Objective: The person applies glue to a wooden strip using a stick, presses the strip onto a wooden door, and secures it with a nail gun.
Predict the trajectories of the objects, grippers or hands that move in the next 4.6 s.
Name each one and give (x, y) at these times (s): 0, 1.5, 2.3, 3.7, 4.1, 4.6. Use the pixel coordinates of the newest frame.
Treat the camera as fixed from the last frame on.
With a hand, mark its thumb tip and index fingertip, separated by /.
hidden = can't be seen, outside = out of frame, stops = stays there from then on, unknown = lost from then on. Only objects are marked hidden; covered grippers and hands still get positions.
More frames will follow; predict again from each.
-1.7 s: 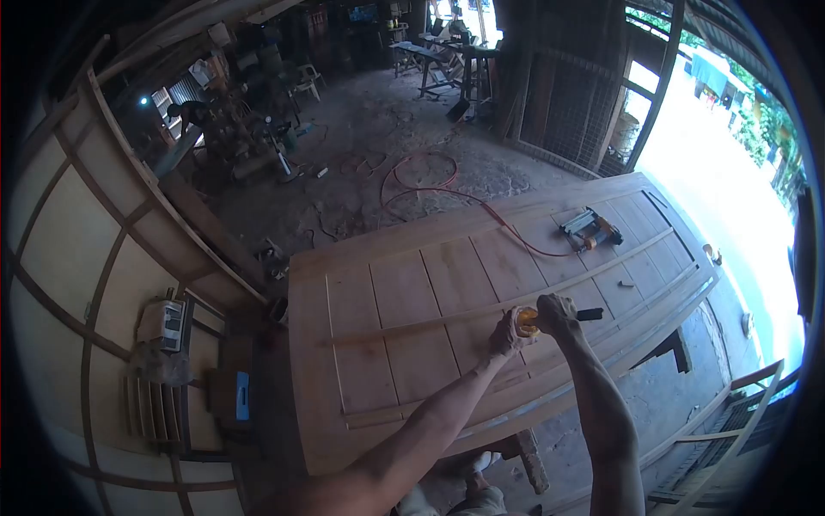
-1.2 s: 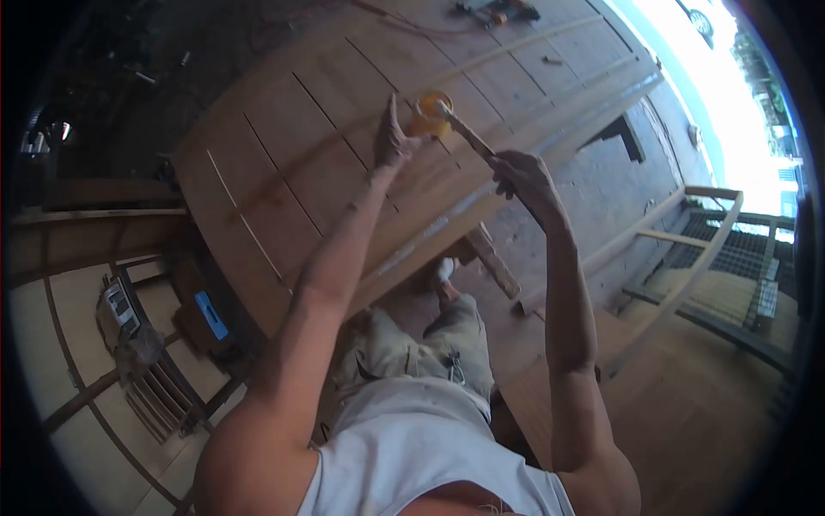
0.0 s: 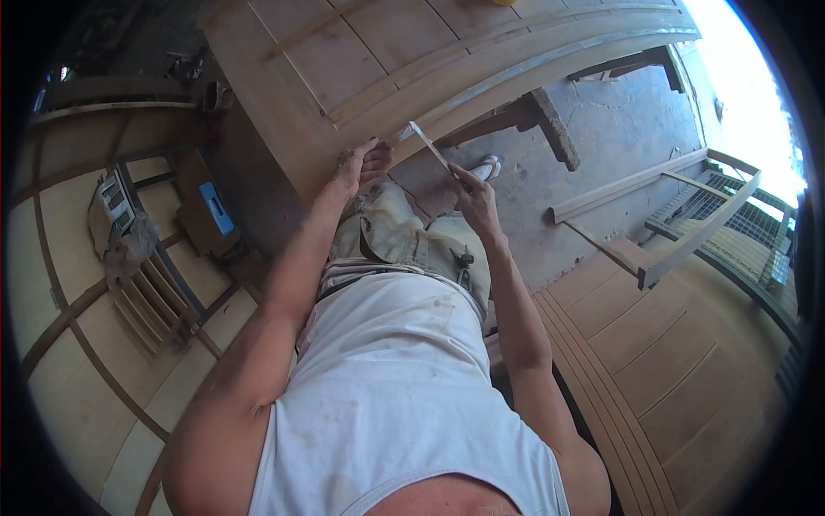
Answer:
flat glue stick with dark end: (451, 169) (466, 159) (468, 152) (490, 146) (543, 116) (555, 115)
right hand: (452, 181)/(452, 167) (460, 167)/(463, 153) (471, 165)/(468, 154) (489, 153)/(487, 142) (541, 117)/(543, 109) (552, 113)/(555, 103)

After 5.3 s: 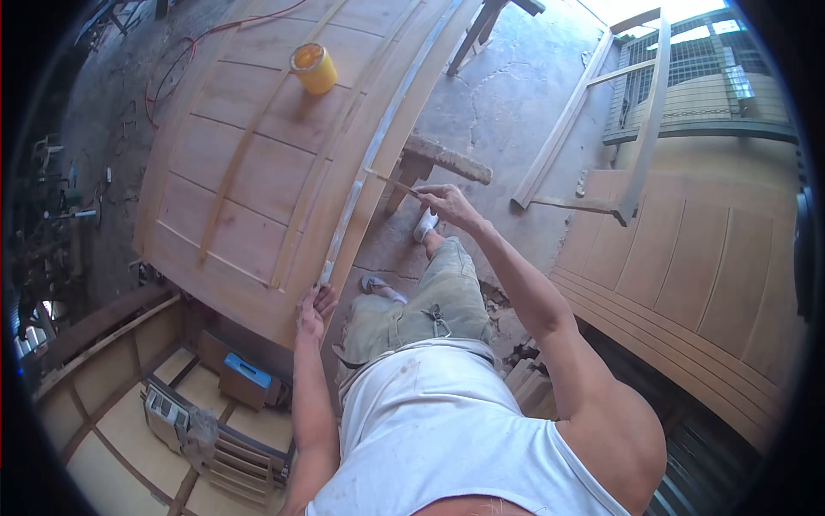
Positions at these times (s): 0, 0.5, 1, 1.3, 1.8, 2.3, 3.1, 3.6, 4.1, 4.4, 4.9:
flat glue stick with dark end: (419, 195) (446, 107) (445, 122) (460, 80) (470, 71) (464, 87) (481, 35) (495, 30) (489, 18) (497, 20) (502, 5)
left hand: (315, 288)/(321, 285) (313, 287)/(320, 288) (312, 288)/(320, 289) (313, 289)/(319, 289) (312, 291)/(319, 292) (311, 288)/(320, 289) (305, 286)/(315, 289) (304, 287)/(315, 291) (381, 317)/(388, 317) (466, 260)/(469, 265) (468, 202)/(457, 209)
right hand: (424, 193)/(416, 188) (446, 108)/(443, 103) (447, 123)/(440, 119) (459, 83)/(457, 76) (466, 76)/(464, 65) (462, 89)/(457, 83) (480, 35)/(477, 31) (491, 32)/(488, 25) (491, 18)/(484, 19) (499, 17)/(490, 20) (502, 7)/(495, 2)

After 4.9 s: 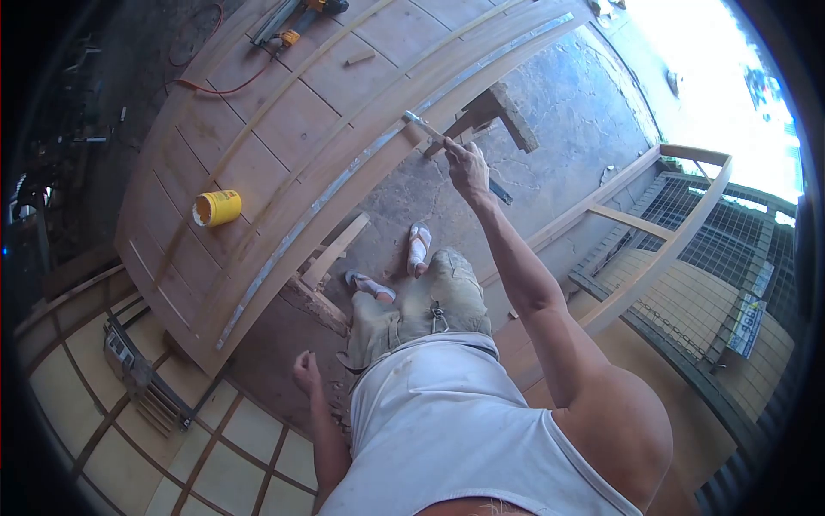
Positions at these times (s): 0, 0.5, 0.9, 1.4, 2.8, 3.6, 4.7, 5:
yellow glue can: (217, 208) (217, 208) (217, 208) (217, 208) (252, 190) stops
flat glue stick with dark end: (452, 148) (451, 153) (446, 153) (420, 174) (285, 178) (480, 136) (458, 143) (442, 156)
left hand: (311, 354)/(306, 351) (308, 297)/(300, 290) (254, 283)/(246, 279) (231, 237)/(200, 241) (268, 202)/(233, 184) (276, 253)/(253, 238) (316, 277)/(299, 272) (308, 285)/(295, 280)
right hand: (448, 154)/(445, 141) (451, 162)/(446, 146) (444, 158)/(438, 144) (421, 181)/(420, 167) (271, 183)/(272, 184) (481, 144)/(480, 134) (460, 150)/(455, 142) (446, 164)/(444, 153)

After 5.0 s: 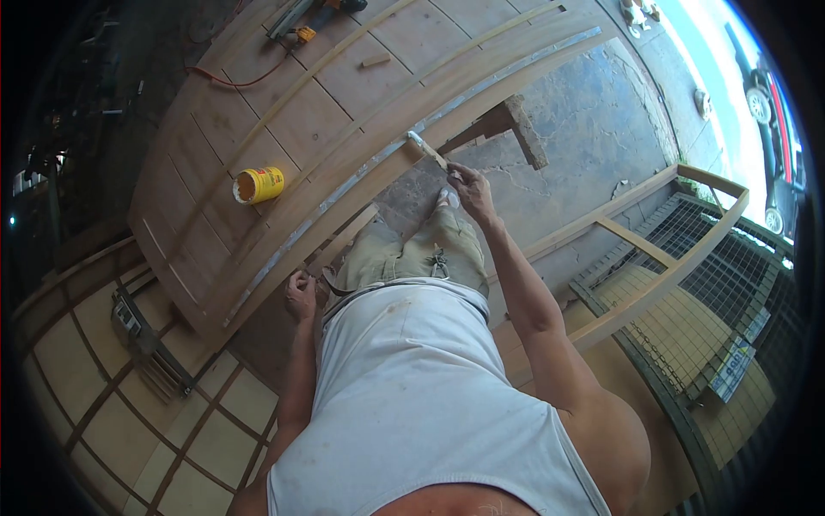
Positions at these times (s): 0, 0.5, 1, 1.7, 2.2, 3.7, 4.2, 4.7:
flat glue stick with dark end: (449, 169) (459, 171) (528, 119) (550, 121) (621, 80) (599, 71) (587, 89) (269, 131)
left hand: (312, 277)/(300, 272) (291, 273)/(283, 271) (315, 274)/(307, 272) (330, 262)/(324, 265) (375, 242)/(374, 247) (448, 240)/(441, 245) (436, 253)/(430, 258) (310, 230)/(278, 245)
right hand: (451, 178)/(451, 166) (458, 174)/(454, 164) (520, 122)/(524, 115) (543, 123)/(535, 117) (614, 83)/(614, 80) (591, 83)/(588, 77) (580, 89)/(572, 90) (279, 139)/(271, 137)

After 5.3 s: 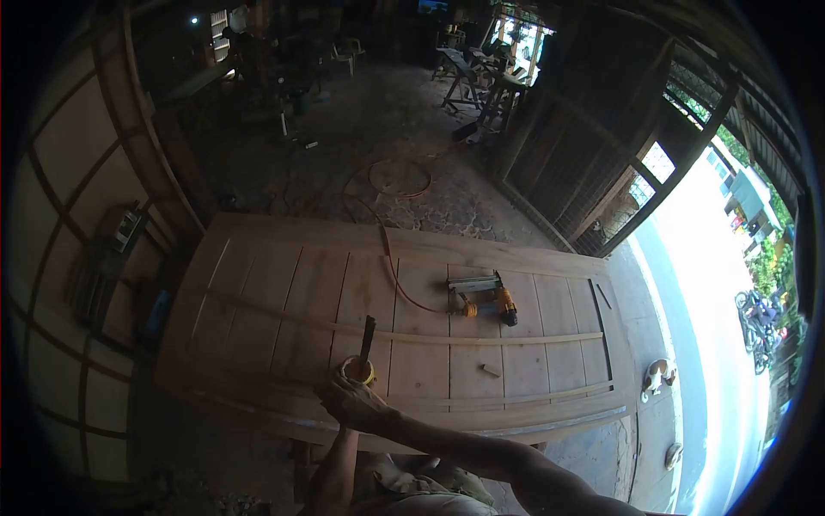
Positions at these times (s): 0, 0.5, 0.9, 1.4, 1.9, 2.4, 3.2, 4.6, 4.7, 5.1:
yellow glue can: (356, 374) (366, 302) (374, 289) stops
flat glue stick with dark end: (366, 348) (371, 268) (389, 252) (387, 259) stops
long glue-coated wooden strip: (406, 436) (406, 436) (406, 436) (406, 436) (406, 436) (406, 436) (406, 436) (423, 429) (422, 426) (430, 395)
left hand: (374, 377)/(346, 360) (382, 305)/(354, 290) (391, 293)/(366, 279) (355, 390)/(327, 377) outside (344, 502)/(334, 499) (359, 498)/(355, 496) (380, 433)/(390, 424) (383, 425)/(389, 417) (400, 395)/(404, 392)
right hand: (332, 410)/(328, 394) outside outside (533, 470)/(537, 465) (535, 433)/(537, 420) (514, 491)/(521, 476) (490, 448)/(494, 433) (480, 438)/(482, 430) (482, 434)/(483, 426) (498, 410)/(497, 407)

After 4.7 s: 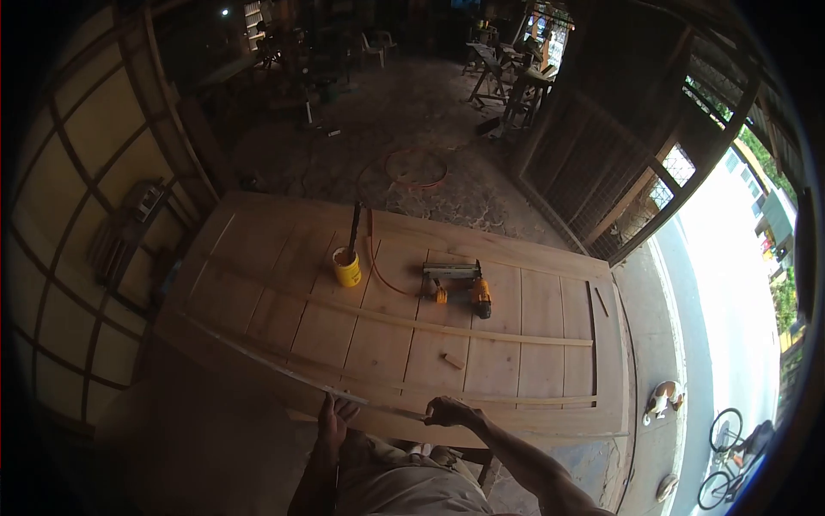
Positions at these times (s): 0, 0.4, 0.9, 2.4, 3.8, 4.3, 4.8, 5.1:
long glue-coated wooden strip: (380, 408) (382, 380) (383, 365) (370, 366) (389, 374) (395, 371) (384, 370) (384, 369)
small wooden block: (452, 360) (452, 360) (452, 360) (452, 360) (452, 360) (456, 359) (380, 373) (378, 371)
left hand: (326, 393)/(339, 388) (342, 364)/(352, 365) (336, 348)/(345, 358) (329, 347)/(324, 362) (363, 370)/(369, 360) stops
right hand: (423, 423)/(428, 416) (442, 401)/(445, 399) (459, 388)/(453, 370) (430, 381)/(426, 370) (426, 381)/(424, 377) (453, 362)/(456, 354) (385, 379)/(385, 373) (385, 381)/(384, 374)

